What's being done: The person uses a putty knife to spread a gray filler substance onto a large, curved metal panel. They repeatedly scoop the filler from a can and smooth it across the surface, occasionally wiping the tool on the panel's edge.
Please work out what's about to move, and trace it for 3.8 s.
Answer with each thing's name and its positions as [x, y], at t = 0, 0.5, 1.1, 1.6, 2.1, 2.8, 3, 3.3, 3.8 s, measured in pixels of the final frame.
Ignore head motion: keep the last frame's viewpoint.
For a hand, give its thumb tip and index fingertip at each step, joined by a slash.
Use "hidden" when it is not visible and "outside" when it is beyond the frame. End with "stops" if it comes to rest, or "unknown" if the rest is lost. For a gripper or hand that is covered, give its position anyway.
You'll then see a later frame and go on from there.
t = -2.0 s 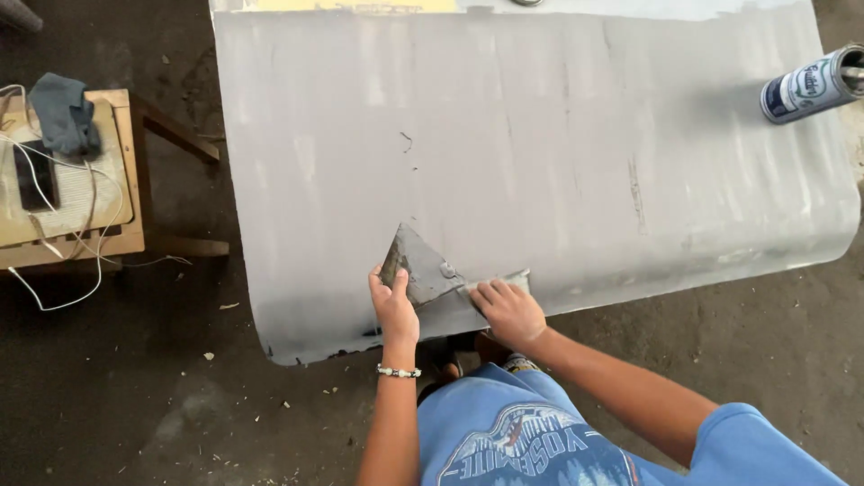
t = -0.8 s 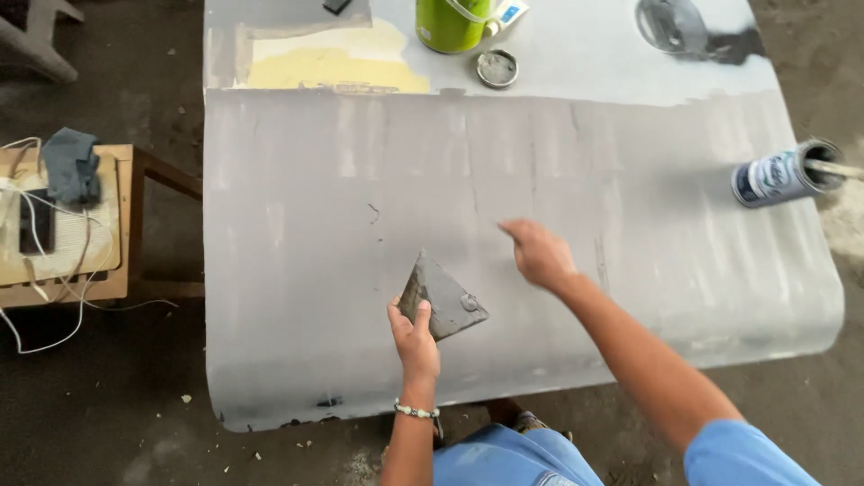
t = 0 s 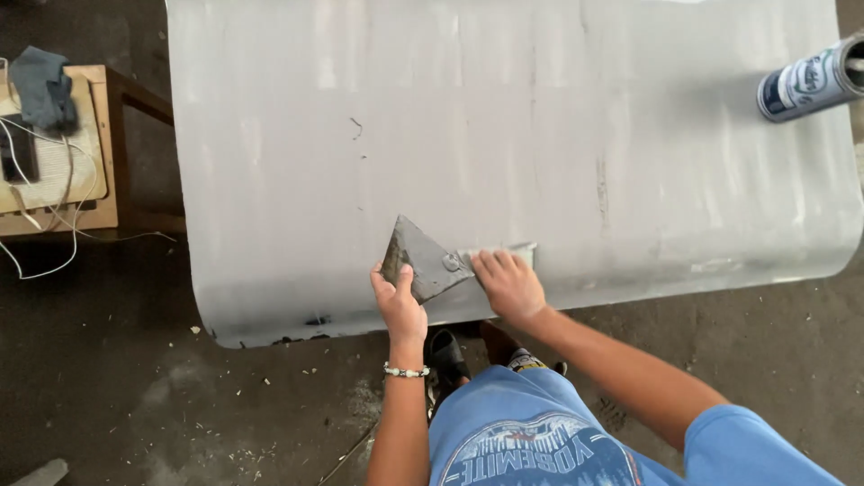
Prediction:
metal putty blade coated with gray filler: [421, 263] [440, 308] [488, 216] [488, 202] [477, 259] [527, 244] [549, 217] [574, 192] [563, 180]
dark metal putty blade: [502, 259] [516, 311] [565, 122] [541, 86] [563, 288] [599, 249] [629, 97] outside [597, 85]
left hand: [404, 267]/[391, 256] [421, 311]/[410, 296] [471, 217]/[459, 207] [473, 204]/[460, 196] [462, 264]/[446, 254] [510, 246]/[497, 233] [532, 218]/[518, 209] [560, 194]/[545, 185] [553, 187]/[533, 176]
right hand: [492, 284]/[476, 255] [521, 321]/[514, 296] [577, 137]/[561, 119] [547, 95]/[523, 84] [549, 323]/[540, 285] [610, 257]/[609, 234] [638, 108]/[626, 91] [628, 6]/outside [618, 94]/[590, 83]

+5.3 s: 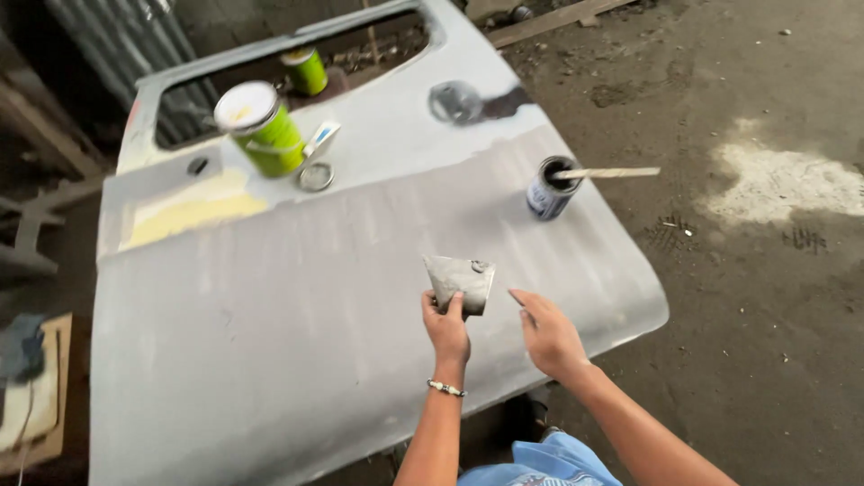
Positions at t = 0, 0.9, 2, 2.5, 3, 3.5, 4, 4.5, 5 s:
metal putty blade coated with gray filler: [459, 283] [523, 204] [467, 337] [346, 443] [271, 448] outside outside outside outside
dark metal putty blade: [520, 302] [577, 198] [502, 296] [370, 413] [325, 380] [262, 466] outside outside outside
left hand: [457, 294]/[447, 291] [527, 214]/[523, 210] [440, 337]/[447, 341] [316, 461]/[334, 453] [243, 457]/[254, 449] [177, 484]/[196, 469] outside outside outside
right hand: [524, 315]/[514, 290] [585, 184]/[585, 186] [510, 286]/[500, 284] [370, 407]/[361, 415] [329, 376]/[330, 373] [260, 470]/[270, 453] outside outside outside

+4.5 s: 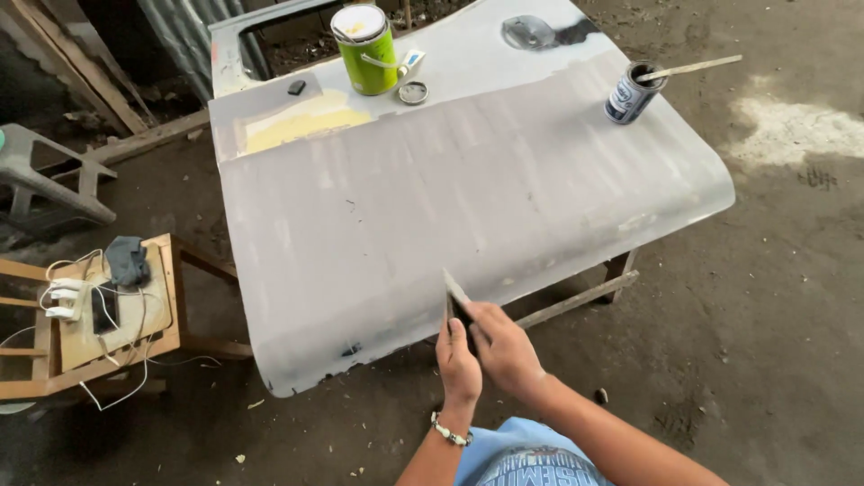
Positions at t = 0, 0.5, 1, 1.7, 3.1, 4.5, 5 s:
metal putty blade coated with gray filler: [451, 300] [519, 306] [490, 338] [511, 363] [454, 230] [492, 229] [483, 220]
dark metal putty blade: [462, 300] [530, 305] [556, 422] [568, 403] [447, 263] [485, 265] [487, 250]
left hand: [452, 320]/[462, 302] [525, 325]/[525, 301] [493, 327]/[507, 331] [524, 351]/[544, 357] [425, 250]/[417, 219] [472, 233]/[465, 200] [402, 146]/[372, 129]
right hand: [468, 337]/[460, 310] [551, 336]/[540, 309] [586, 441]/[563, 433] [584, 407]/[552, 375] [466, 233]/[466, 226] [502, 235]/[499, 232] [496, 218]/[492, 218]

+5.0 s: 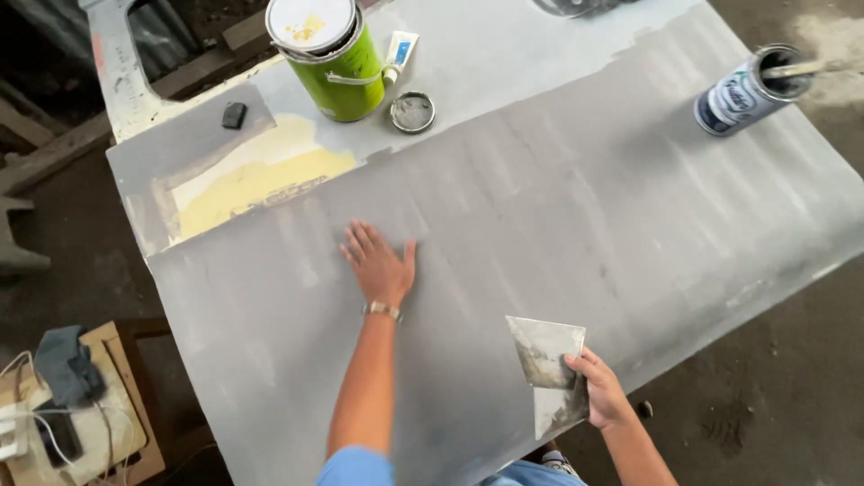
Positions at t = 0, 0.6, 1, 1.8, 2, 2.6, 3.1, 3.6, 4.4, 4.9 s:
metal putty blade coated with gray filler: [545, 351] [560, 287] [575, 272] [595, 257] [601, 267] [669, 287] [678, 369] [675, 406] [698, 389] [617, 399]
dark metal putty blade: [559, 406] [583, 339] [602, 320] [618, 306] [626, 315] [670, 343] [666, 427] [668, 468] [731, 451] [667, 446]
left hand: [419, 245]/[371, 221] [531, 219]/[494, 181] [506, 171]/[459, 144] [573, 186]/[551, 141] [534, 130]/[495, 102] [657, 365]/[648, 326] [639, 356]/[638, 304] [621, 395]/[629, 363] [641, 359]/[606, 319] [457, 405]/[408, 428]
right hand: [568, 357]/[555, 344] [584, 287]/[568, 279] [601, 270]/[582, 261] [622, 258]/[604, 251] [627, 264]/[609, 255] [687, 290]/[667, 274] [700, 386]/[683, 360] [699, 422]/[681, 397] [731, 401]/[706, 384] [644, 393]/[619, 383]

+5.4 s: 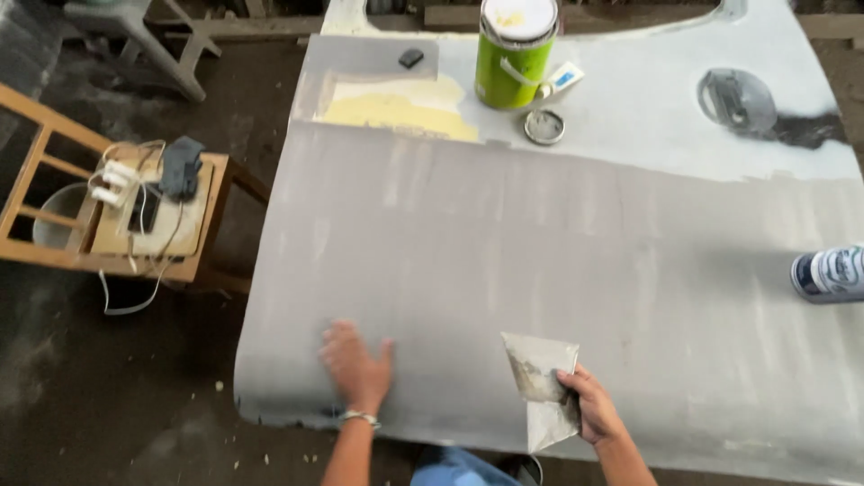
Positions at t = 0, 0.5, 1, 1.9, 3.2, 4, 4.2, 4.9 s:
metal putty blade coated with gray filler: [540, 364] [529, 288] [600, 238] [556, 244] [518, 237] [496, 220] [496, 219] [487, 226]
dark metal putty blade: [552, 421] [536, 340] [606, 283] [613, 267] [598, 191] [558, 201] [576, 178] [600, 223]
left hand: [392, 341]/[344, 321] [517, 273]/[499, 232] [533, 180]/[493, 157] [545, 248]/[558, 259] [513, 242]/[523, 248] [492, 225]/[465, 213] [492, 226]/[465, 213] [478, 233]/[458, 222]
right hand: [560, 375]/[547, 361] [549, 295]/[539, 280] [622, 244]/[610, 238] [618, 277]/[612, 273] [609, 198]/[597, 182] [570, 205]/[560, 184] [571, 198]/[564, 175] [577, 251]/[571, 223]

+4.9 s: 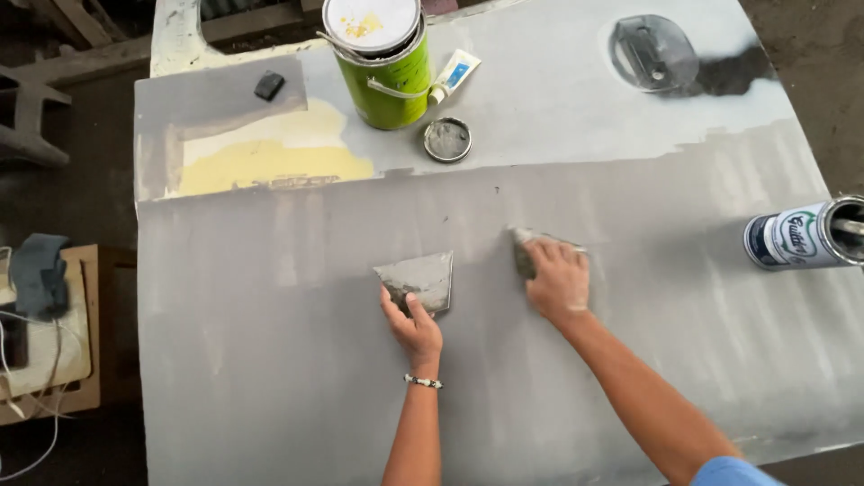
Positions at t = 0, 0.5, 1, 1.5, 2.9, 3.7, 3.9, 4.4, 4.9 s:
metal putty blade coated with gray filler: [419, 283] [392, 337] [328, 351] [326, 340] [326, 345] [490, 352] [506, 344] [500, 338] [499, 330]
dark metal putty blade: [543, 252] [542, 268] [457, 257] [428, 203] [466, 303] [605, 382] [629, 376] [612, 332] [626, 286]
left hand: [409, 298]/[384, 286] [378, 346]/[351, 330] [308, 363]/[298, 358] [304, 355]/[296, 349] [309, 359]/[297, 349] [474, 362]/[464, 346] [490, 352]/[478, 336] [488, 351]/[470, 336] [486, 350]/[465, 336]
right hand: [525, 289]/[511, 258] [521, 304]/[508, 277] [445, 299]/[431, 277] [420, 246]/[412, 229] [450, 342]/[438, 306] [601, 419]/[589, 376] [623, 417]/[596, 379] [613, 371]/[592, 341] [623, 318]/[603, 295]

